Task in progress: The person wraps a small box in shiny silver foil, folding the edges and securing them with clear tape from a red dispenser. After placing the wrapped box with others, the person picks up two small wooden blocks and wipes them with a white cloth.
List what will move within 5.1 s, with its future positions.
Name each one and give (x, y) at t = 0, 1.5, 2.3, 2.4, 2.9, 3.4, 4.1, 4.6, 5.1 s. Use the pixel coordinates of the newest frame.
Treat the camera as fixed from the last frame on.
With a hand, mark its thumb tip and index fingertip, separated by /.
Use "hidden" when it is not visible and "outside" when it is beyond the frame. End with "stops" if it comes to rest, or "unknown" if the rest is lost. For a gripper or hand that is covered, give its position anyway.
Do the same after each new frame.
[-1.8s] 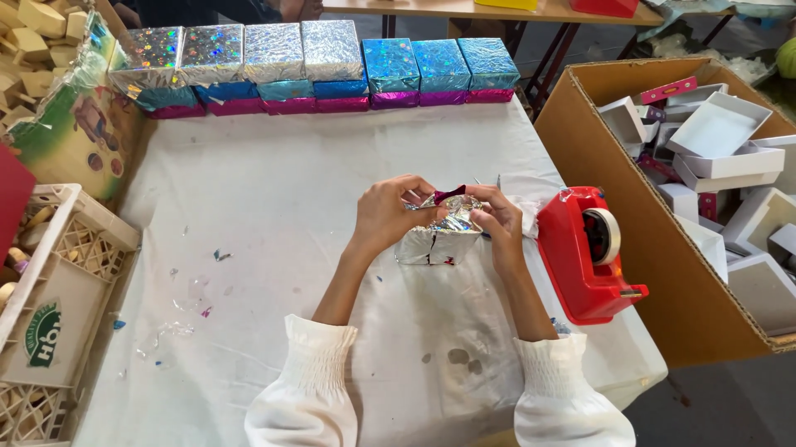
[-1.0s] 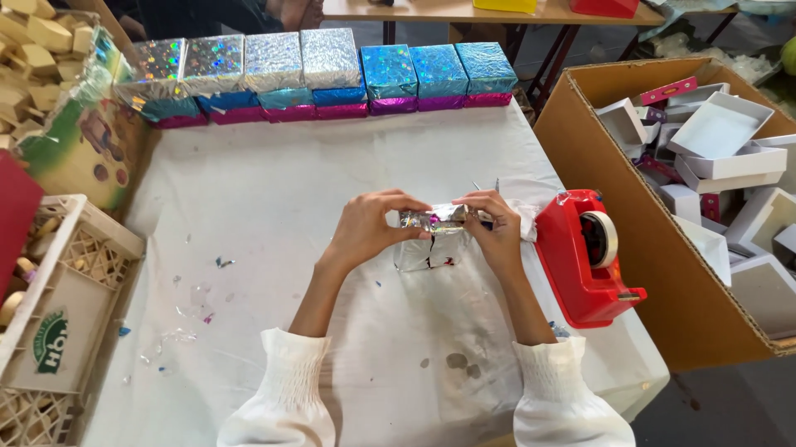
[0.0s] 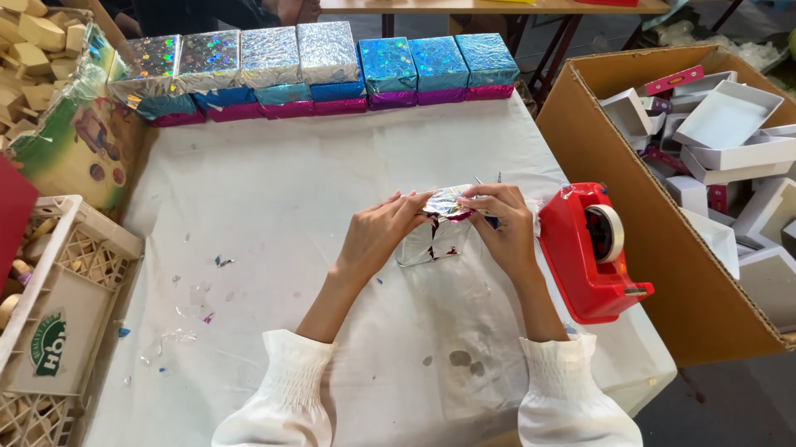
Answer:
small box wrapped in silver foil: (438, 223) (441, 215) stops
left hand: (430, 218)/(427, 193) (444, 219)/(430, 204) (426, 220)/(436, 209) (429, 218)/(434, 210) (436, 217)/(431, 206) (444, 225)/(434, 203) (430, 216)/(438, 206) (431, 218)/(438, 210) (440, 225)/(439, 215)
right hand: (467, 213)/(461, 198) (463, 217)/(459, 198) (457, 216)/(455, 210) (456, 219)/(452, 211) (454, 220)/(448, 206) (448, 215)/(467, 181) (459, 215)/(451, 202) (462, 219)/(453, 204) (453, 211)/(461, 184)

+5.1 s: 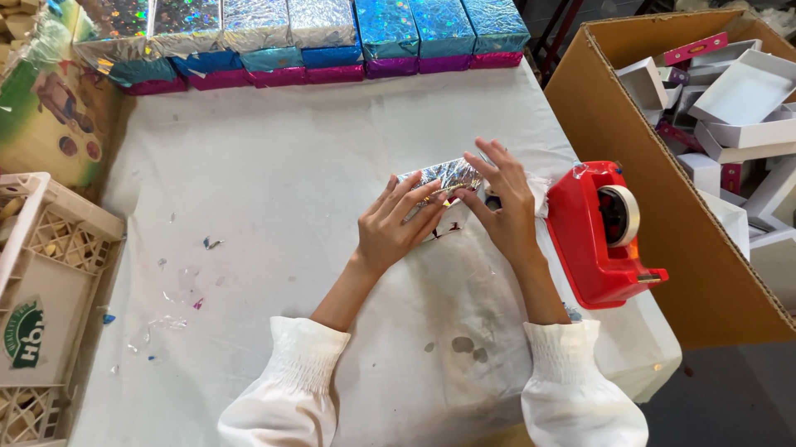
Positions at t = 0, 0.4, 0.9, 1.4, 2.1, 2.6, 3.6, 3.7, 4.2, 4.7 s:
piece of clear tape: hidden hidden hidden hidden (660, 223) (655, 256) (646, 291) stops
left hand: (443, 206)/(442, 195) (453, 195)/(401, 144) (454, 196)/(424, 165) (453, 194)/(421, 166) stops
right hand: (457, 191)/(467, 162) (459, 189)/(462, 168) (465, 191)/(469, 170) (661, 230)/(663, 227) (683, 232)/(669, 229) (675, 266)/(691, 229) (642, 304)/(663, 310) (658, 303)/(677, 307) (677, 292)/(657, 296) (657, 294)/(654, 294)

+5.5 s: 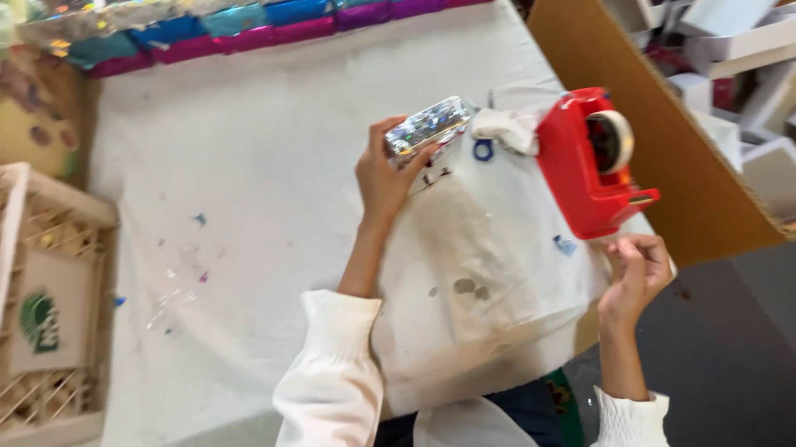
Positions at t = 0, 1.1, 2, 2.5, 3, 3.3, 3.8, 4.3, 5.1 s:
small box wrapped in silver foil: (428, 137) (439, 144) (430, 148) (427, 148) (412, 160) (419, 146) (403, 145) (407, 140) outside
piece of clear tape: (609, 242) (455, 152) (446, 159) hidden hidden hidden hidden hidden hidden
left hand: (437, 146)/(401, 119) (445, 153)/(411, 126) (443, 156)/(409, 130) (437, 151)/(403, 126) (421, 198)/(436, 189) (421, 210)/(382, 153) (390, 180)/(389, 169) (394, 178)/(392, 168) (410, 188)/(406, 181)
right hand: (628, 243)/(624, 250) (455, 155)/(453, 157) (453, 151)/(456, 162) (464, 156)/(471, 176) (482, 149)/(453, 169) (469, 165)/(455, 162) (462, 166)/(453, 151) (462, 170)/(453, 168) outside

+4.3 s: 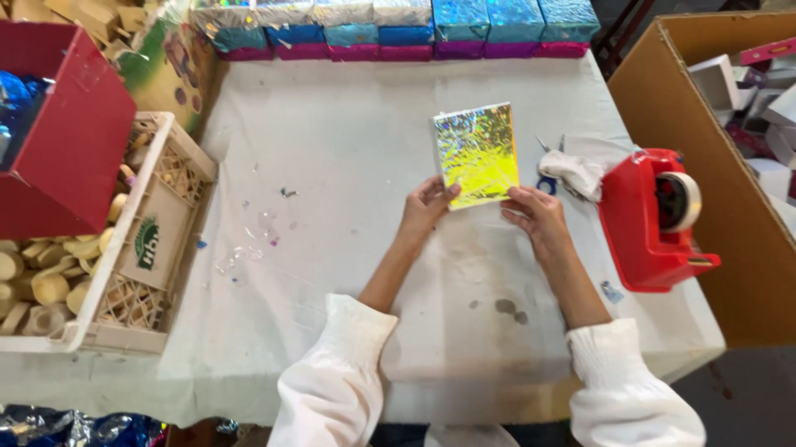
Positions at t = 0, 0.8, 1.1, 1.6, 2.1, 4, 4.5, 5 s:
small box wrapped in silver foil: (476, 155) outside outside outside stops
left hand: (455, 188)/(454, 179) (469, 199)/(466, 192) (471, 202)/(470, 197) (469, 209)/(468, 207) (469, 207)/(468, 206) (419, 282)/(437, 284) unknown
right hand: (519, 193)/(510, 189) (523, 11)/(517, 33) outside/(508, 3) outside/(490, 6) outside/(487, 12) (392, 152)/(389, 144) stops

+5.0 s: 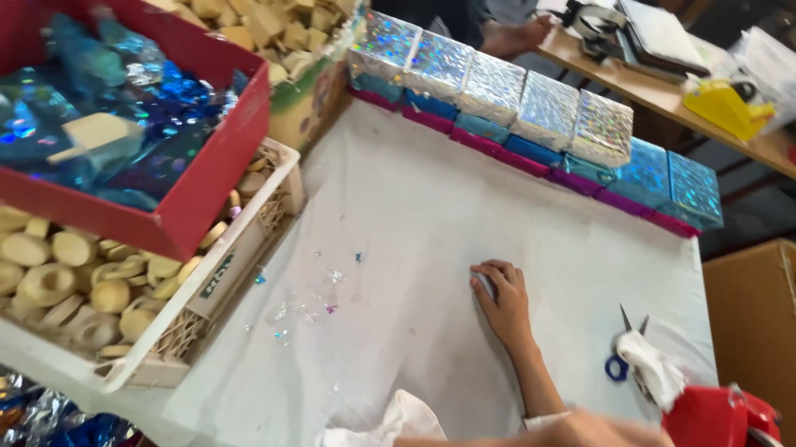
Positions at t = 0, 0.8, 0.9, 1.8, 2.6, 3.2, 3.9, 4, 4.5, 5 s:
wooden block with peg: hidden hidden hidden hidden outside (605, 322) (531, 347) (531, 353) (550, 337) (539, 342)
wooden block with peg: hidden hidden hidden hidden outside (634, 337) (554, 393) stops
white cloth: (650, 368) (650, 368) (650, 368) (650, 368) (650, 368) (650, 368) (642, 326) (626, 330) (564, 274) (537, 299)
right hand: (474, 279)/(473, 270) (473, 276)/(475, 264) (474, 277)/(475, 265) (478, 272)/(478, 263) (482, 273)/(483, 266) (556, 310)/(563, 300) (633, 363)/(659, 348) (643, 365)/(666, 353) (598, 315)/(591, 305) (559, 342)/(560, 323)

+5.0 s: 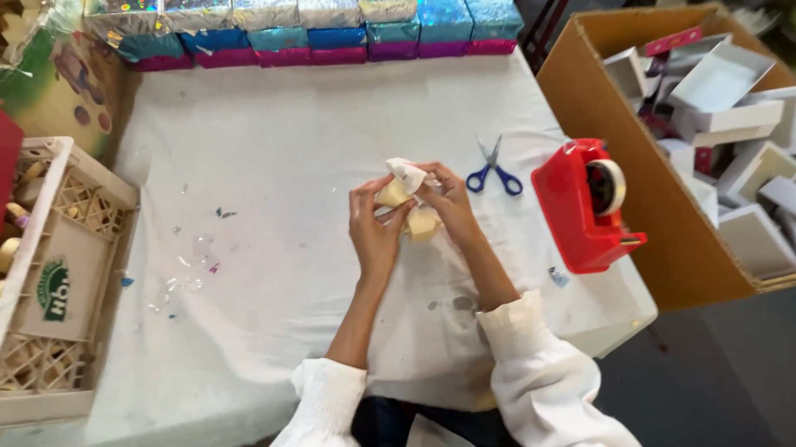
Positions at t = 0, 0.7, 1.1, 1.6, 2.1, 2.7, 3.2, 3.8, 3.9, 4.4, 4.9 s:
wooden block with peg: (394, 192) (398, 190) (420, 199) (398, 193) (405, 181) (421, 203) (404, 195) (429, 175) (429, 174) (430, 177) (422, 187)
white cloth: (408, 174) (420, 169) (438, 163) (412, 163) (420, 172) (428, 177) (415, 173) (444, 163) (443, 164) (445, 167) (435, 172)
left hand: (413, 203)/(390, 177) (417, 198)/(389, 172) (428, 214)/(411, 185) (415, 197)/(384, 169) (412, 192)/(380, 167) (407, 197)/(406, 185) (391, 189)/(388, 176) (468, 411)/(482, 393) (469, 432)/(484, 417) outside (406, 207)/(397, 186)
right hand: (413, 186)/(408, 171) (424, 175)/(416, 162) (436, 164)/(430, 166) (424, 169)/(413, 157) (442, 165)/(418, 156) (436, 168)/(432, 176) (413, 180)/(408, 178) (452, 155)/(437, 158) (454, 155)/(438, 156) (451, 160)/(436, 161) (438, 169)/(427, 171)

